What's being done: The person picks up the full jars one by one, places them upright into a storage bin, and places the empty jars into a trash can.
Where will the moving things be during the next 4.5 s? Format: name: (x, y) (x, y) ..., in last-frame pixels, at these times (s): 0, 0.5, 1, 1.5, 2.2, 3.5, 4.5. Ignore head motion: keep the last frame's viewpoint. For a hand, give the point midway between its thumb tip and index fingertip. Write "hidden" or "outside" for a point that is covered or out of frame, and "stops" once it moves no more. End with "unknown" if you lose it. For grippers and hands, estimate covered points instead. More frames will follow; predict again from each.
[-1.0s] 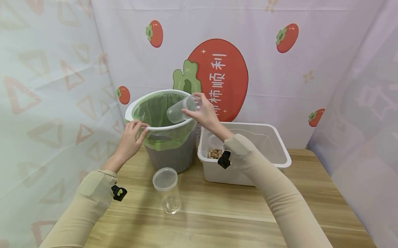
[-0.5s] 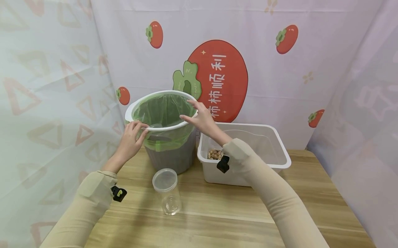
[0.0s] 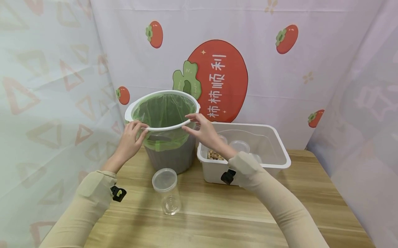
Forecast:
empty clear plastic jar with lid: (167, 192) (167, 192) (167, 192) (167, 192) (167, 192) (168, 192) (174, 185)
right hand: (184, 122) (180, 135) (175, 149) (168, 166) (163, 179) (158, 185) (170, 174)

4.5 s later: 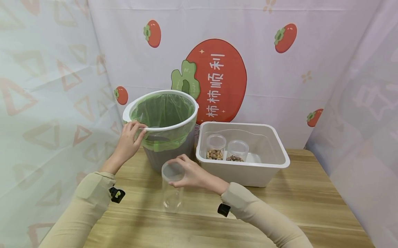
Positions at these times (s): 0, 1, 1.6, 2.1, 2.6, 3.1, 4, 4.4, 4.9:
empty clear plastic jar with lid: (173, 186) (189, 162) (197, 149) (205, 136) (205, 119) (201, 105) (185, 107) (175, 115) hidden
right hand: (168, 175) (193, 150) (211, 133) (228, 118) (236, 104) (229, 91) (199, 90) (189, 98) (190, 114)

